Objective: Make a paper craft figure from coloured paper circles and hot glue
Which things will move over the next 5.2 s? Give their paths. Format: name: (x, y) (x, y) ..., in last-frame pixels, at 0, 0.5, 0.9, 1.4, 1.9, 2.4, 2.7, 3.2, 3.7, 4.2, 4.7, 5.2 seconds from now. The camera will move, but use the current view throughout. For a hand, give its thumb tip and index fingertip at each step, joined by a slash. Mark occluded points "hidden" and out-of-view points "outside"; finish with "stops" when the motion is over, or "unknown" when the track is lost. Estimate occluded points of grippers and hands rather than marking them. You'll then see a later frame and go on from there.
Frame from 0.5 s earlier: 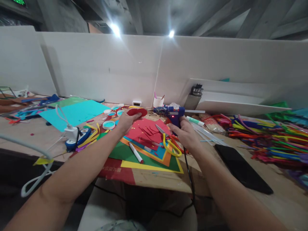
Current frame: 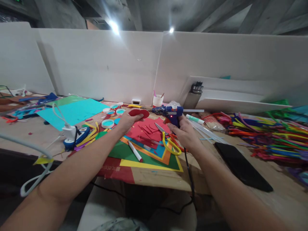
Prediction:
red paper cutout: (139, 113) (140, 114) (140, 114) (141, 115) (140, 114) (143, 117) (144, 117) (145, 117) (145, 116) stops
blue hot glue gun: (173, 114) (172, 114) (171, 114) (171, 115) (173, 116) (170, 116) (172, 116) (172, 116) (172, 116) (165, 118) (165, 118) (171, 117)
left hand: (144, 115)/(143, 111) (145, 115)/(144, 112) (146, 116)/(144, 112) (146, 117)/(145, 112) (144, 113)/(143, 111) (145, 116)/(145, 114) (146, 116)/(146, 114) (146, 116)/(146, 115) (146, 115)/(145, 114) (147, 116)/(147, 116) (146, 116)/(146, 116) (146, 114)/(145, 114)
right hand: (168, 123)/(167, 111) (168, 123)/(167, 110) (167, 123)/(167, 111) (167, 124)/(167, 111) (168, 123)/(169, 110) (167, 125)/(167, 114) (168, 124)/(167, 115) (166, 124)/(168, 122) (166, 124)/(169, 122) (163, 125)/(162, 116) (164, 126)/(163, 117) (166, 125)/(166, 115)

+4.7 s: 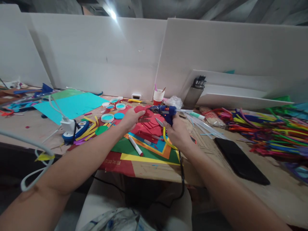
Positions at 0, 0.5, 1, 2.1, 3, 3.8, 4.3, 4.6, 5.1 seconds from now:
blue hot glue gun: (167, 112) (173, 111) (166, 113) (165, 114) (171, 113) (173, 112) (166, 114) (174, 112) (193, 112)
left hand: (147, 111)/(147, 111) (146, 109)/(145, 108) (146, 110)/(144, 109) (145, 109)/(142, 108) (144, 108)/(141, 108) (148, 112)/(144, 113) (148, 111)/(146, 111) (147, 111)/(145, 112) (141, 108)/(139, 108)
right hand: (165, 120)/(164, 111) (167, 119)/(167, 110) (163, 122)/(162, 112) (164, 122)/(162, 114) (166, 120)/(166, 111) (167, 120)/(167, 110) (164, 122)/(162, 113) (167, 120)/(167, 111) (186, 117)/(186, 119)

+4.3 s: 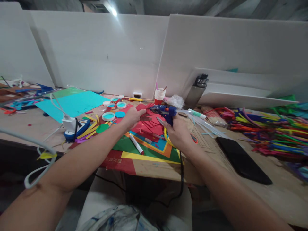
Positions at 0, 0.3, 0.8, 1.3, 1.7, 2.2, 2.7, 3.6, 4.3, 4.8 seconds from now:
red paper cutout: (146, 109) (146, 108) (142, 105) (145, 109) (149, 111) (151, 114) (148, 118) (150, 118) (153, 116) (156, 117)
blue hot glue gun: (167, 112) (175, 111) (194, 111) (192, 121) (192, 125) stops
left hand: (149, 109)/(147, 109) (148, 110)/(146, 111) (141, 106)/(140, 107) (145, 110)/(146, 109) (148, 113)/(150, 111) (150, 116)/(153, 113) (141, 104)/(155, 113) (145, 104)/(160, 115) (156, 115)/(156, 115) (159, 117)/(157, 118)
right hand: (165, 120)/(163, 111) (168, 118)/(168, 109) (187, 116)/(187, 118) (191, 120)/(197, 122) (152, 119)/(153, 105) (152, 119)/(152, 107) (151, 119)/(154, 107) (151, 123)/(148, 111) (157, 114)/(158, 111) (158, 115)/(159, 118)

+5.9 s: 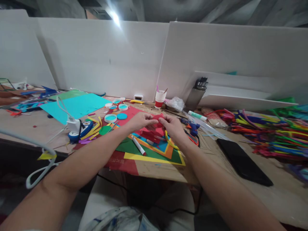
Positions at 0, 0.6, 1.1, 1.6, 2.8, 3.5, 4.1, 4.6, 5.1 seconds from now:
red paper cutout: (157, 121) (150, 133) (152, 134) (158, 127) (153, 130) stops
shallow paper cup base with purple inside: (113, 108) hidden hidden (123, 98) (148, 113) (152, 111) (154, 111) (147, 107) (144, 109)
blue paper circle: (113, 108) hidden hidden (123, 97) (148, 113) (153, 111) (156, 116) (156, 113) (154, 114)
left hand: (160, 119)/(155, 122) (123, 107)/(115, 107) (119, 107)/(112, 105) (128, 100)/(124, 97) (153, 117)/(150, 105) (154, 117)/(154, 105) (155, 114)/(154, 107) (143, 100)/(147, 105) (141, 101)/(146, 106)
right hand: (159, 118)/(159, 122) (153, 130)/(151, 129) (152, 133)/(150, 131) (157, 124)/(159, 126) (159, 111)/(158, 114) (154, 117)/(154, 115) (159, 111)/(154, 114) (157, 115)/(156, 114) (155, 115)/(157, 115)

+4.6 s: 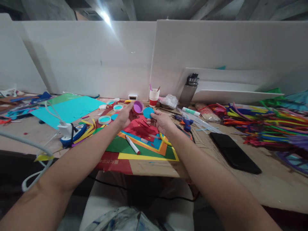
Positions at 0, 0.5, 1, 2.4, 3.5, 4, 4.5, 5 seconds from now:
yellow-handled scissors: (164, 138) (164, 138) (164, 138) (161, 130) (147, 120) (147, 120) (149, 120) (151, 118)
shallow paper cup base with purple inside: (138, 107) (136, 109) (136, 110) (131, 107) (132, 108) (134, 110) stops
blue paper circle: (148, 112) (146, 114) (147, 117) (145, 126) stops
left hand: (134, 100)/(140, 105) (133, 101)/(138, 106) (134, 102)/(138, 106) (133, 106)/(133, 104) (133, 109)/(131, 102) (138, 110)/(135, 105) (134, 106)/(135, 105) (134, 104)/(138, 105)
right hand: (150, 114)/(149, 113) (148, 114)/(149, 114) (149, 117)/(150, 117) (167, 133)/(167, 128) (149, 125)/(148, 118) (151, 125)/(149, 118) (153, 125)/(151, 119) (155, 124)/(153, 115)

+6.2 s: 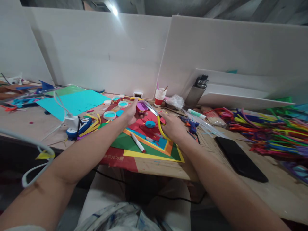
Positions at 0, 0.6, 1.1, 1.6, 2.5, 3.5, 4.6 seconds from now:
left hand: (138, 95)/(146, 103) (135, 94)/(144, 103) (134, 94)/(145, 104) stops

